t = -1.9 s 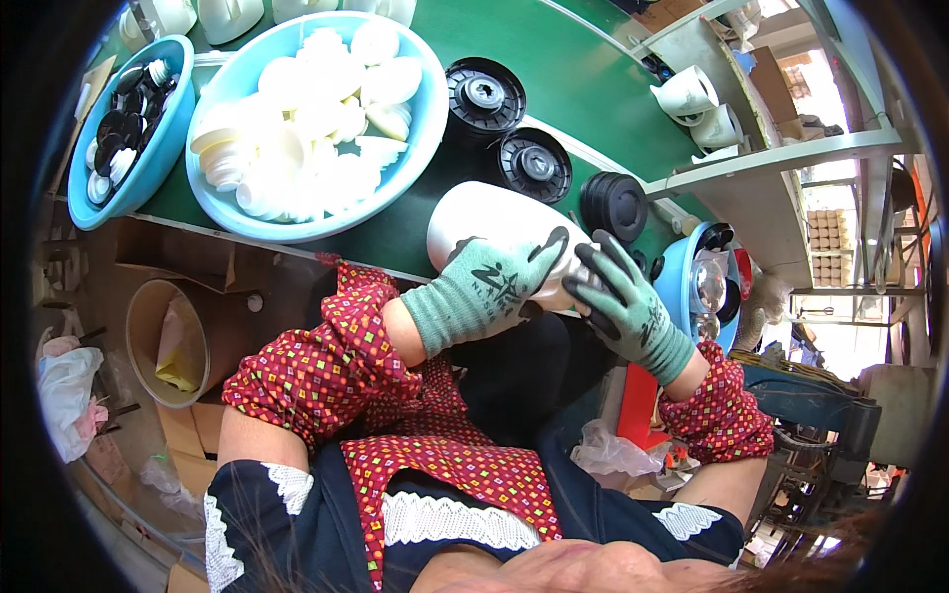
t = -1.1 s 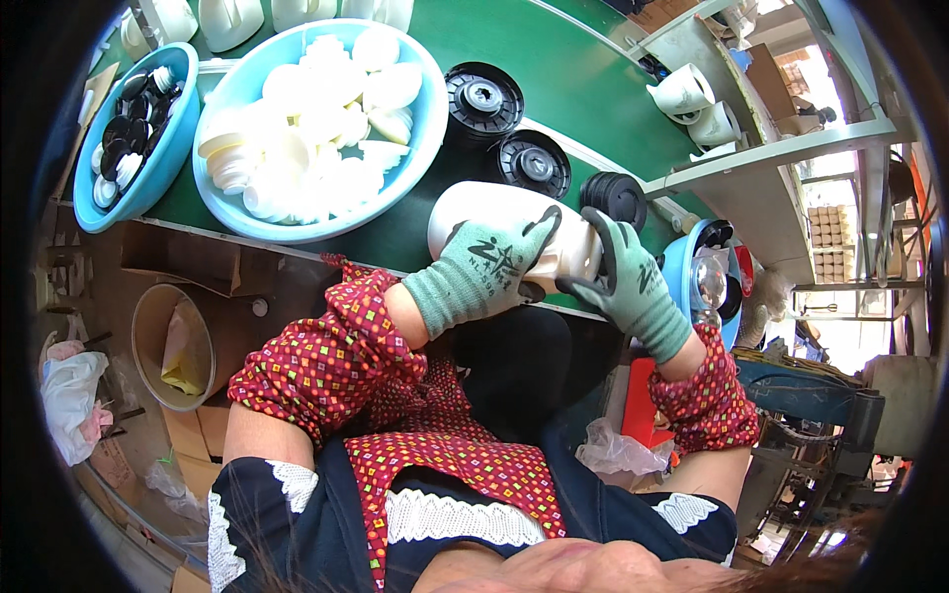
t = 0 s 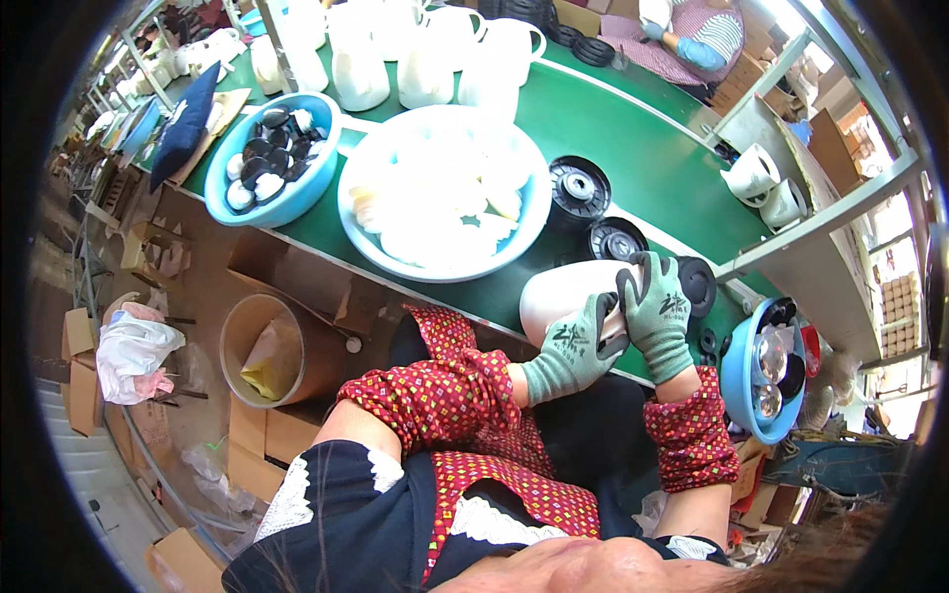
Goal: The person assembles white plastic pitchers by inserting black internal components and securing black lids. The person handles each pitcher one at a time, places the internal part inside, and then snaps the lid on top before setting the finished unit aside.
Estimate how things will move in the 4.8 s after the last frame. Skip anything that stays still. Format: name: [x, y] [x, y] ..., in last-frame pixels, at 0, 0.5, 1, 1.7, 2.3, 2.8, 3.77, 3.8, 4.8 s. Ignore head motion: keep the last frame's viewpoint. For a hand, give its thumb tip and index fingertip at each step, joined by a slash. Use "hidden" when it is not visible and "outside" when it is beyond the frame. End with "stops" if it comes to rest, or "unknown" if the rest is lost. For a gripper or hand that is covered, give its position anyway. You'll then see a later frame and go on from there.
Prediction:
white plastic pitcher: [575, 299] [622, 232] [567, 99] [545, 106] stops
white screw lid: [630, 295] [648, 201] [569, 56] [554, 70] stops
white plastic pitcher: [784, 233] [784, 233] [784, 233] [784, 233] [768, 243] [747, 191] [523, 327] [518, 327] [477, 314]
black round pitcher base: [617, 242] [617, 242] [617, 242] [617, 242] [617, 242] [617, 242] [617, 242] [617, 242] [573, 382]
left hand: [622, 343]/[611, 303] [594, 269]/[588, 251] [570, 88]/[566, 92] [546, 126]/[534, 113] [515, 141]/[514, 90] [497, 197]/[482, 139] [509, 324]/[530, 312] [490, 319]/[514, 310] [495, 320]/[506, 296]
right hand: [618, 279]/[637, 262] [655, 287]/[690, 250] [670, 284]/[678, 263] [759, 208]/[782, 215] [770, 230]/[789, 234] [755, 197]/[771, 194] [626, 304]/[627, 284] [629, 282]/[623, 280] [608, 378]/[583, 364]

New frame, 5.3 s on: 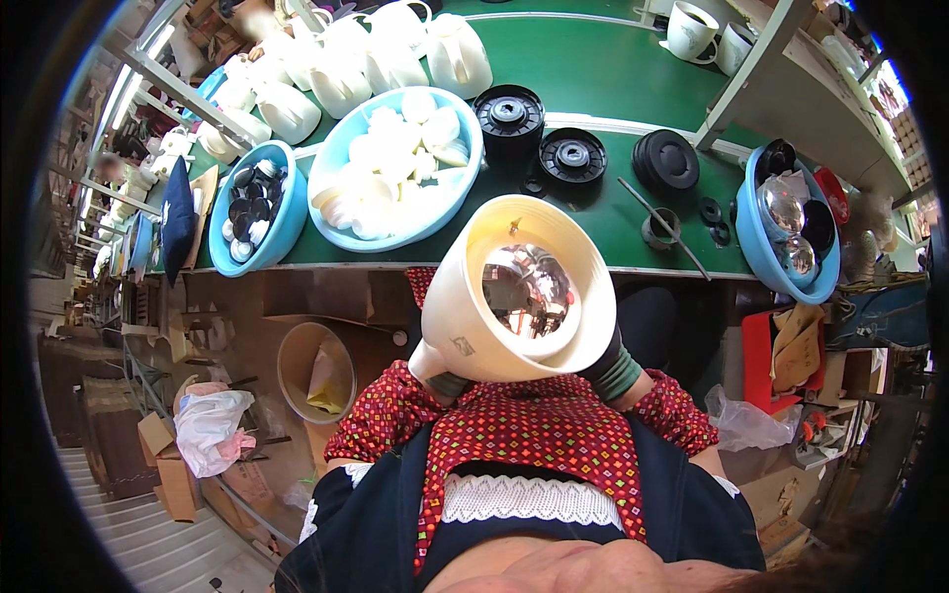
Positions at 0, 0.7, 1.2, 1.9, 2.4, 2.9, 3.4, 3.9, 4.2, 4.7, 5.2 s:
white plastic pitcher: [512, 294] [464, 332] [494, 325] [488, 345] [486, 359] [475, 357] [465, 373] [498, 334] [474, 328] [485, 315] [485, 317]
black round pitcher base: [544, 292] [539, 302] [578, 295] [590, 324] [581, 335] [573, 345] [542, 387] hidden hidden hidden hidden
left hand: [486, 306]/[488, 273] [452, 339]/[444, 307] [435, 320]/[423, 295] [429, 322]/[422, 299] [432, 326]/[430, 309] [442, 335]/[439, 304] [451, 359]/[463, 327] [453, 306]/[439, 277] [457, 305]/[454, 263] [472, 368]/[484, 315] [482, 372]/[487, 315]
right hand: [578, 284]/[550, 268] [554, 326]/[544, 255] [561, 264]/[532, 256] [547, 333]/[534, 285] [532, 338]/[533, 278] [538, 366]/[545, 292] [538, 447]/[538, 334] [547, 330]/[551, 287] [525, 344]/[520, 279] [516, 371]/[488, 319] [510, 363]/[476, 320]

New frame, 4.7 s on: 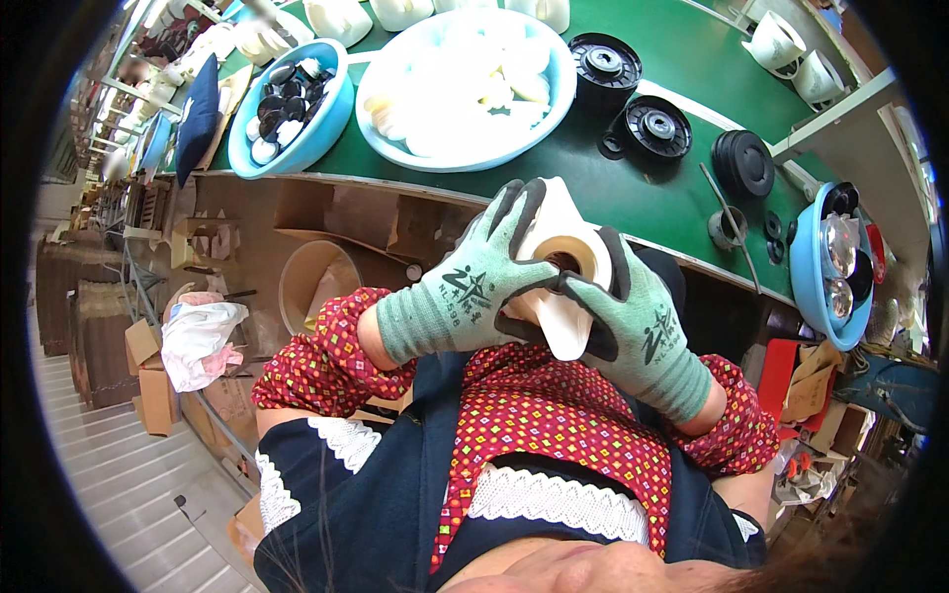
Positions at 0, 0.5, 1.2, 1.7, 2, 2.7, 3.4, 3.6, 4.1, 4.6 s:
white plastic pitcher: [560, 270] [561, 273] [560, 279] [556, 271] [608, 281] [602, 318] [643, 293] [646, 279] stops
black round pitcher base: hidden hidden hidden hidden hidden [627, 253] [656, 241] [669, 235] [676, 234] [638, 247]
metal T-handle socket wrench: [728, 227] [728, 227] [728, 227] [728, 227] [728, 227] [728, 227] [665, 229] [658, 223] [661, 231] [633, 244]
left hand: [526, 327]/[560, 269] [537, 334]/[564, 271] [523, 331]/[563, 268] [540, 332]/[558, 264] [580, 354]/[556, 242] [590, 315]/[603, 226] [623, 269]/[616, 162] [633, 247]/[652, 203] [662, 282]/[689, 240] [557, 185]/[576, 207]
right hand: [575, 341]/[566, 275] [572, 330]/[552, 274] [570, 334]/[603, 242] [610, 301]/[616, 239] [685, 269]/[645, 242] [677, 209]/[682, 206] [694, 222]/[684, 221] [653, 218]/[641, 221] [647, 245]/[631, 231] [666, 277]/[665, 227]

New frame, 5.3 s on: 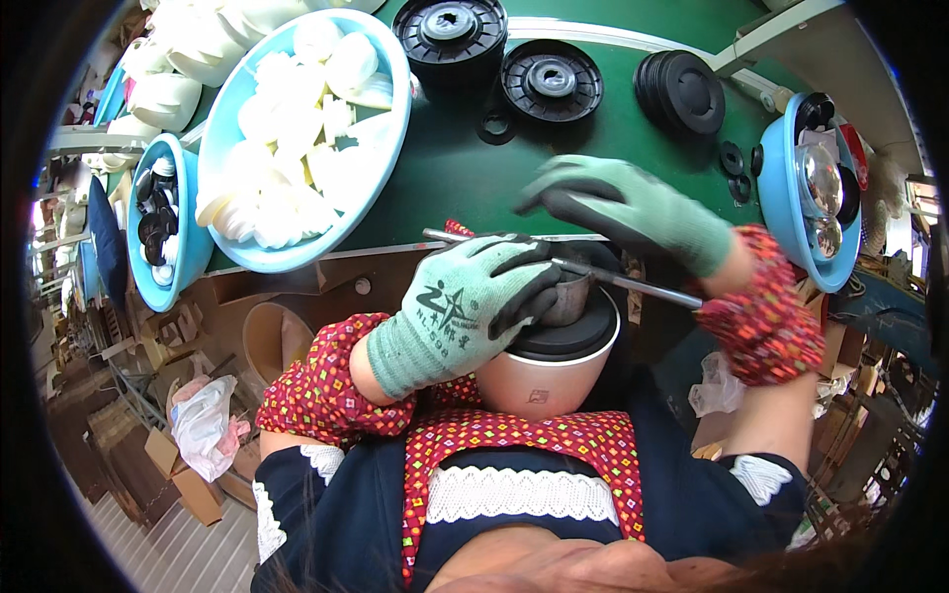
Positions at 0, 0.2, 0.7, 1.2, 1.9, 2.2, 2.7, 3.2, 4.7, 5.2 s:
white plastic pitcher: [546, 377] [546, 377] [546, 377] [546, 377] [543, 343] [537, 334] [503, 233] [475, 181] [483, 212] [499, 176]
black round pitcher base: [560, 326] [566, 323] [564, 326] [562, 328] [555, 296] [547, 290] hidden hidden hidden hidden
metal T-handle socket wrench: [558, 288] [557, 289] [530, 299] [556, 286] [678, 167] [684, 180] stops
left hand: [526, 311]/[554, 271] [517, 315]/[557, 270] [646, 367]/[669, 307] [439, 380]/[461, 369] [485, 394]/[470, 305] [499, 393]/[467, 303] [510, 338]/[422, 215] [489, 226]/[406, 149] [499, 307]/[422, 206] [525, 252]/[433, 173]
right hand: [564, 227]/[530, 205] [484, 231]/[434, 225] [501, 282]/[473, 282] [568, 260]/[545, 238] [689, 174]/[703, 175] [592, 317]/[600, 228] [530, 215]/[502, 198] [542, 169]/[531, 138] [277, 121]/[284, 66] [603, 40]/[568, 16]

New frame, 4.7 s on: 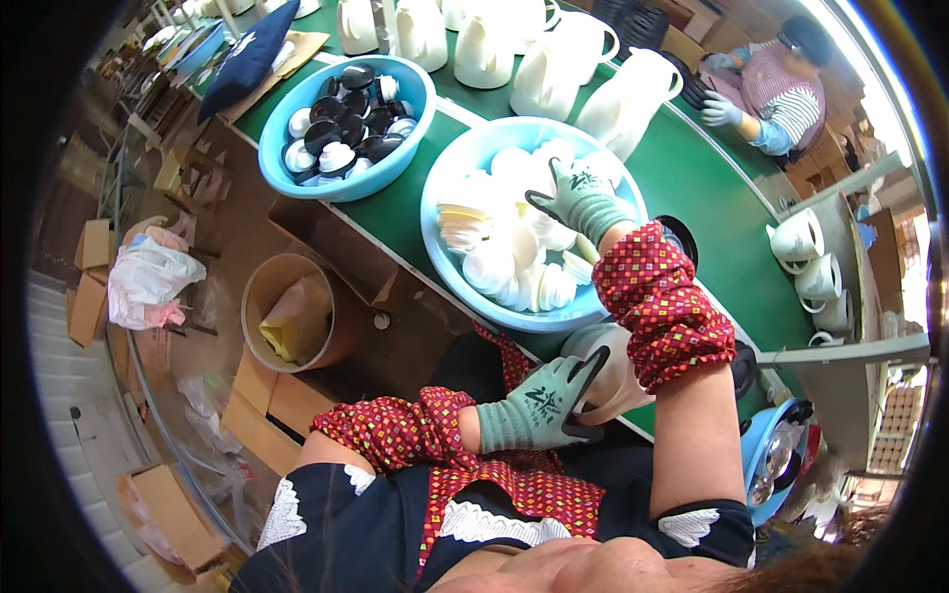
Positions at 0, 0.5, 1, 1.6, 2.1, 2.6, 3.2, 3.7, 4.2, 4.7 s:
white plastic pitcher: [611, 371] [627, 356] [635, 387] [631, 388] [631, 383] [631, 385] [641, 383] [634, 388] [625, 388] [718, 324]
white screw lid: hidden [732, 353] [706, 440] [688, 442] [690, 439] [695, 428] [693, 426] [695, 420] [679, 397] [762, 319]
left hand: [592, 431]/[598, 348] [617, 408]/[599, 327] [618, 420]/[629, 347] [629, 438]/[657, 375] [638, 439]/[662, 377] [638, 436]/[665, 376] [637, 423]/[670, 371] [646, 437]/[659, 376] [632, 438]/[636, 384] [676, 392]/[686, 360]
right hand: [528, 191]/[554, 155] [746, 346]/[734, 315] [664, 437]/[709, 387] [672, 448]/[681, 406] [662, 450]/[705, 395] [671, 436]/[705, 389] [651, 430]/[678, 389] [670, 403]/[696, 366] [664, 371]/[691, 353] [733, 415]/[793, 382]

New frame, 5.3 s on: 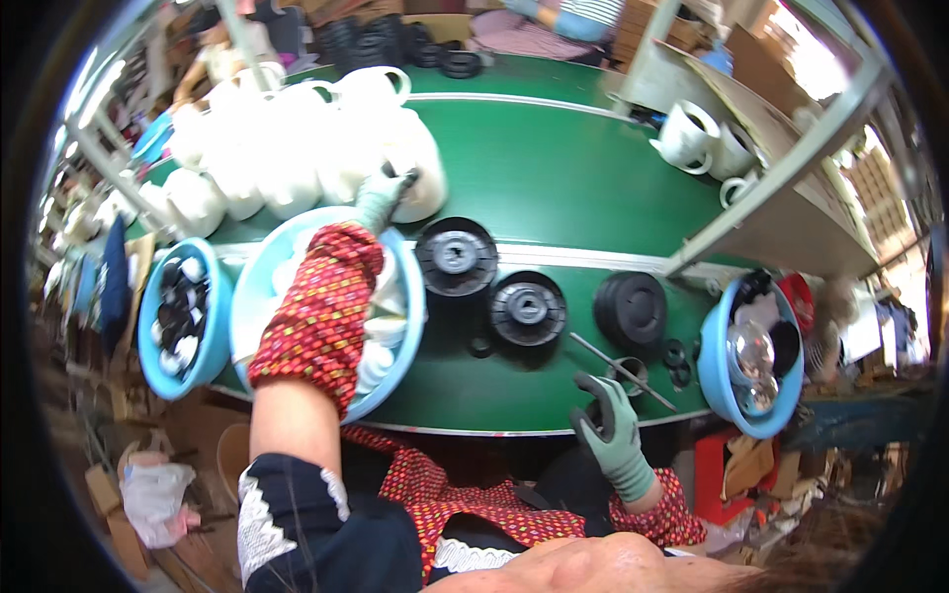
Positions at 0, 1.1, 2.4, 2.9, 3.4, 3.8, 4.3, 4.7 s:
white plastic pitcher: [744, 190] [762, 199] [627, 150] [436, 467] [448, 487] [433, 481] [427, 509] outside
black round pitcher base: [635, 308] [635, 308] [635, 308] [635, 308] [635, 308] [637, 299] [542, 429] [519, 518]
left hand: [428, 169]/[422, 166] [406, 412]/[395, 342] [401, 408]/[392, 343] [434, 432]/[467, 420] [416, 465]/[449, 457] [391, 469]/[421, 458] [422, 465]/[456, 454] [390, 489]/[421, 472]
right hand: [579, 417]/[588, 378] [715, 173]/[739, 166] [657, 169]/[667, 145] [551, 499]/[553, 473] [566, 460]/[568, 416] [620, 301]/[656, 267] [538, 480]/[562, 377] [504, 577]/[520, 477]

